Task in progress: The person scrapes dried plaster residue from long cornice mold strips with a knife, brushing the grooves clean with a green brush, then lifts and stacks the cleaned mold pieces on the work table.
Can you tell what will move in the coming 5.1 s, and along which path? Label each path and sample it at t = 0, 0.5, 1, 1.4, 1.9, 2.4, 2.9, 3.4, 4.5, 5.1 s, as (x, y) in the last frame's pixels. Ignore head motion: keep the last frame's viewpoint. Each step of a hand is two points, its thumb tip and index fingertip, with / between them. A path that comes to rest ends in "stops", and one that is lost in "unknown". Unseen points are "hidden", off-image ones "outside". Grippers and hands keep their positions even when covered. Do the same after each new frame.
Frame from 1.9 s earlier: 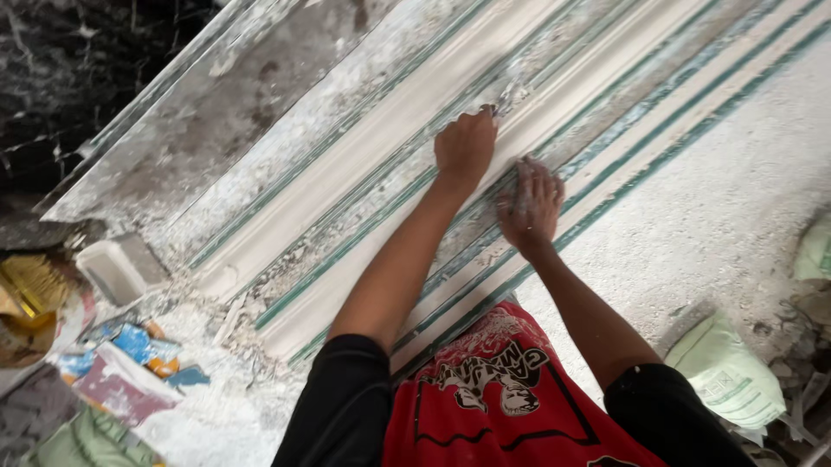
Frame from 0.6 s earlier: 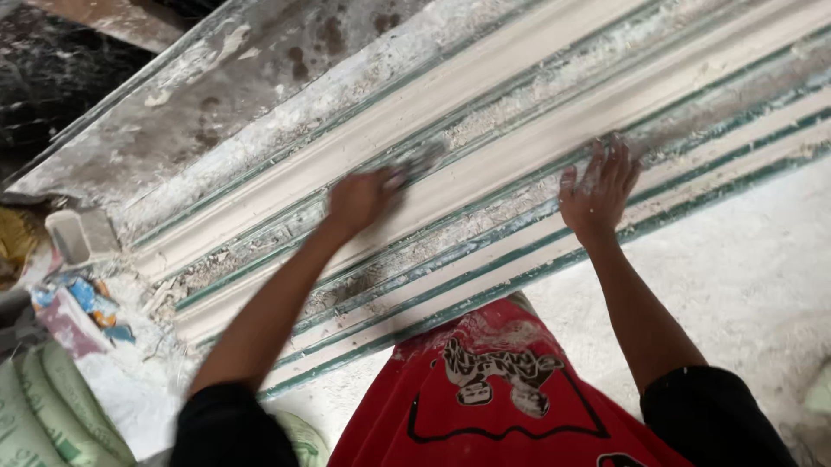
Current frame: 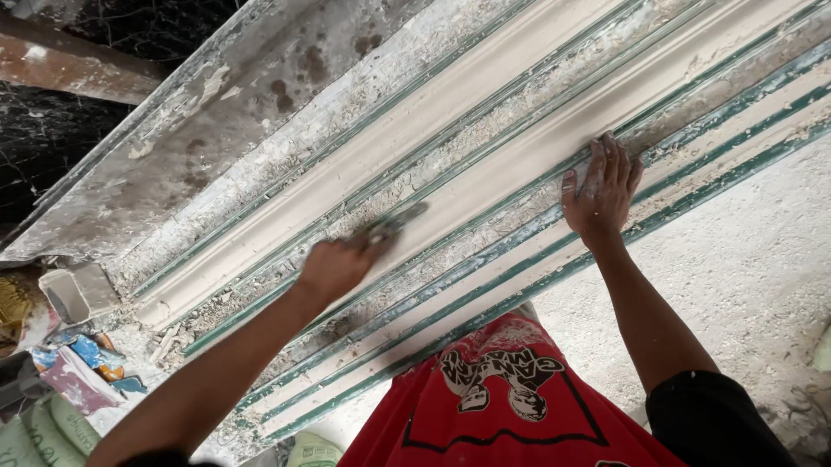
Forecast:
metal putty knife with dark handle: (392, 223) (449, 172) (592, 82) (445, 154) (593, 61) (632, 48) (536, 107) (564, 95) outside outside
left hand: (362, 246)/(399, 226) (420, 194)/(433, 183) (560, 98)/(560, 98) (444, 166)/(434, 155) (573, 88)/(571, 71) (597, 71)/(599, 70) (507, 132)/(534, 114) (522, 126)/(545, 96) (654, 19)/(649, 23) outside
right hand: (572, 168)/(594, 140) (574, 168)/(594, 138) (554, 176)/(580, 146) (651, 123)/(660, 83) (705, 73)/(732, 35) (704, 78)/(735, 43) (696, 84)/(731, 47) (750, 58)/(755, 17) outside outside

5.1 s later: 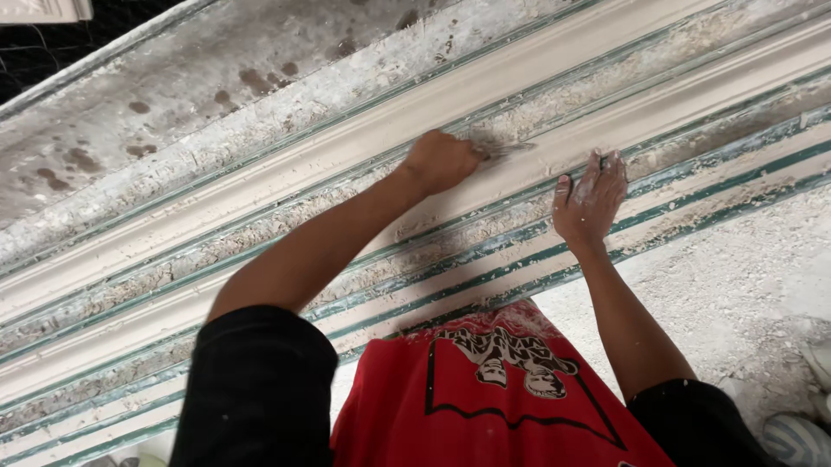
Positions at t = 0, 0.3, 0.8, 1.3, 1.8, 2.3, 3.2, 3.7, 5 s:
metal putty knife with dark handle: (495, 150) (346, 202) (493, 134) (503, 121) (517, 119) (530, 117) (486, 170) (465, 170) (650, 82)
left hand: (469, 161)/(475, 157) (335, 215)/(334, 201) (479, 146)/(467, 146) (488, 131)/(464, 126) (503, 102)/(499, 108) (516, 96)/(511, 102) (441, 193)/(467, 185) (421, 183)/(453, 169) (617, 102)/(631, 93)
right hand: (566, 175)/(597, 150) (562, 175)/(595, 151) (562, 169)/(592, 142) (540, 181)/(575, 155) (601, 183)/(604, 161) (653, 155)/(672, 128) (651, 163)/(671, 135) (650, 156)/(670, 131) (646, 148)/(667, 125)

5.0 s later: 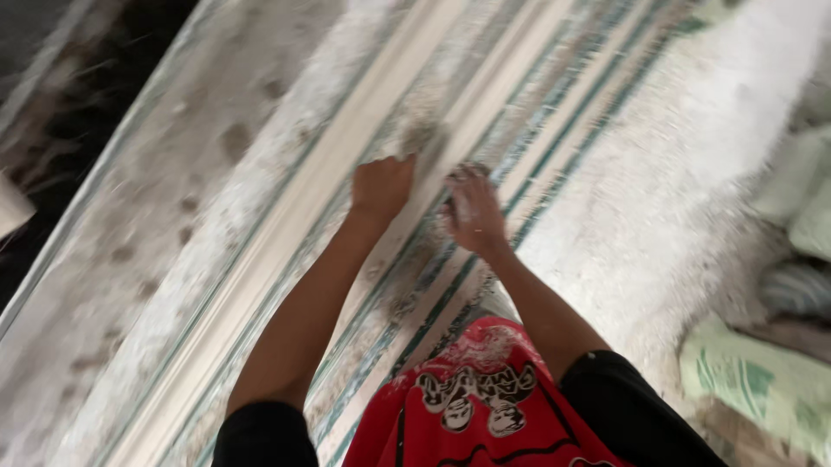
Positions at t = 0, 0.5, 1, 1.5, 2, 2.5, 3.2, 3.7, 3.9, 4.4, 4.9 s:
metal putty knife with dark handle: (415, 145) (433, 153) (480, 216) (413, 209) (327, 259) (388, 180) (393, 166) (434, 116) (389, 173) (442, 100) (483, 54)
left hand: (400, 175)/(409, 159) (429, 189)/(418, 177) (473, 254)/(466, 244) (407, 243)/(400, 236) (320, 286)/(314, 266) (376, 210)/(380, 186) (383, 197)/(378, 176) (421, 140)/(414, 128) (380, 199)/(372, 185) (431, 121)/(425, 110) (466, 89)/(470, 69)
right hand: (444, 199)/(446, 174) (507, 204)/(492, 205) (543, 192)/(502, 180) (480, 189)/(490, 163) (456, 175)/(469, 141) (459, 173)/(468, 141) (462, 181)/(473, 146) (543, 30)/outside (541, 41)/(550, 8) (539, 47)/(552, 10) (536, 56)/(553, 18)

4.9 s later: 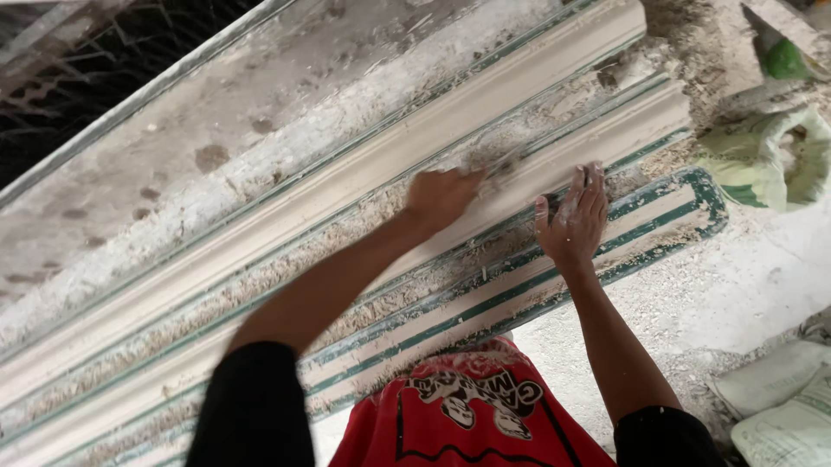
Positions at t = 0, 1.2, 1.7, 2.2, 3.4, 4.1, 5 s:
metal putty knife with dark handle: (495, 167) (410, 228) (447, 204) (572, 136) (629, 103) (561, 131) (446, 191)
left hand: (462, 192)/(477, 175) (375, 254)/(394, 239) (402, 229)/(423, 211) (541, 160)/(542, 157) (602, 136)/(594, 139) (541, 155)/(533, 149) (423, 212)/(434, 196)
right hand: (544, 194)/(580, 166) (542, 200)/(577, 173) (543, 197)/(576, 168) (539, 200)/(575, 171) (535, 215)/(568, 185) (536, 212)/(567, 182) (553, 192)/(582, 160)

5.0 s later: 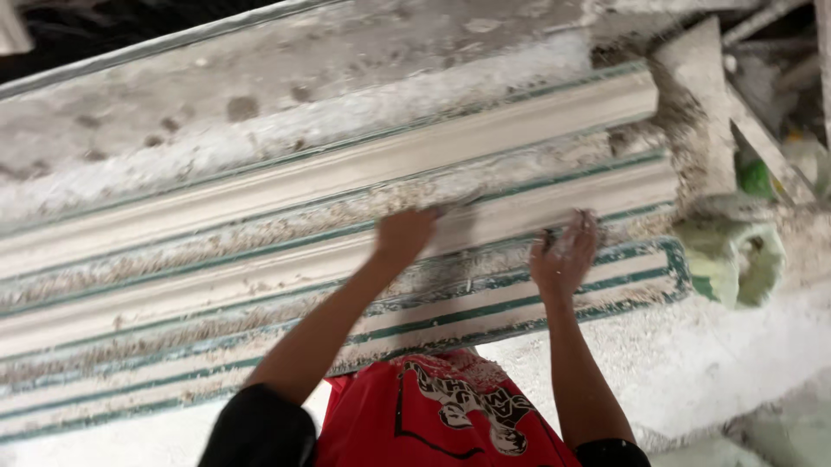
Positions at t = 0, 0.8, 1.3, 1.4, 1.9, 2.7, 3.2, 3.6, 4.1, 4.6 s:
metal putty knife with dark handle: (452, 205) (280, 338) outside outside outside outside outside outside outside outside
left hand: (426, 219)/(439, 207) (296, 377)/(293, 365) outside outside outside outside outside outside outside outside
right hand: (547, 232)/(580, 210) (296, 272)/(284, 270) (81, 433)/(104, 406) (59, 446)/(83, 417) (25, 422)/(44, 427) outside outside outside outside outside

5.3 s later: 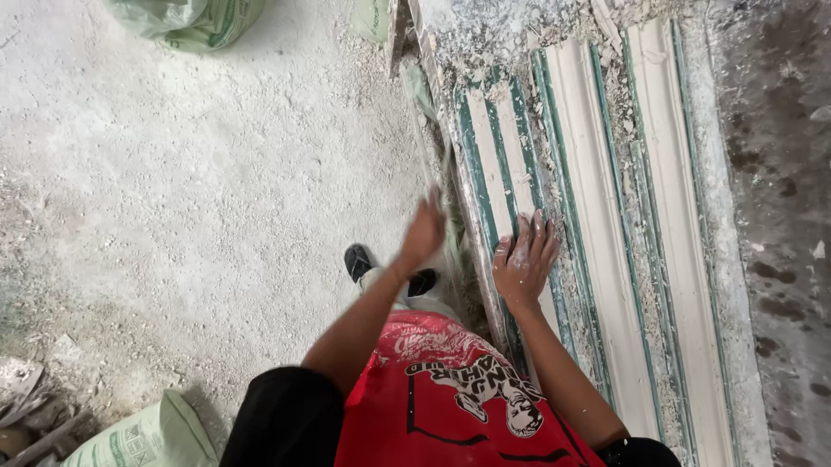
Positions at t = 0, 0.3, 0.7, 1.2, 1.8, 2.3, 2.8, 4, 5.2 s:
metal putty knife with dark handle: (435, 197) (425, 164) (425, 159) (435, 148) (409, 46) (407, 35) (484, 65) outside outside
left hand: (457, 220)/(442, 187) (432, 158)/(424, 140) (436, 171)/(427, 178) (434, 156)/(424, 133) (421, 78)/(408, 59) (412, 59)/(407, 53) (463, 96)/(463, 78) (606, 3)/outside (633, 13)/(651, 5)
right hand: (508, 238)/(522, 216) (508, 239)/(523, 216) (508, 241)/(523, 218) (507, 241)/(522, 217) (508, 246)/(523, 223) (529, 240)/(536, 229) (528, 228)/(512, 237) (581, 179)/(570, 179) (581, 106)/(574, 108)

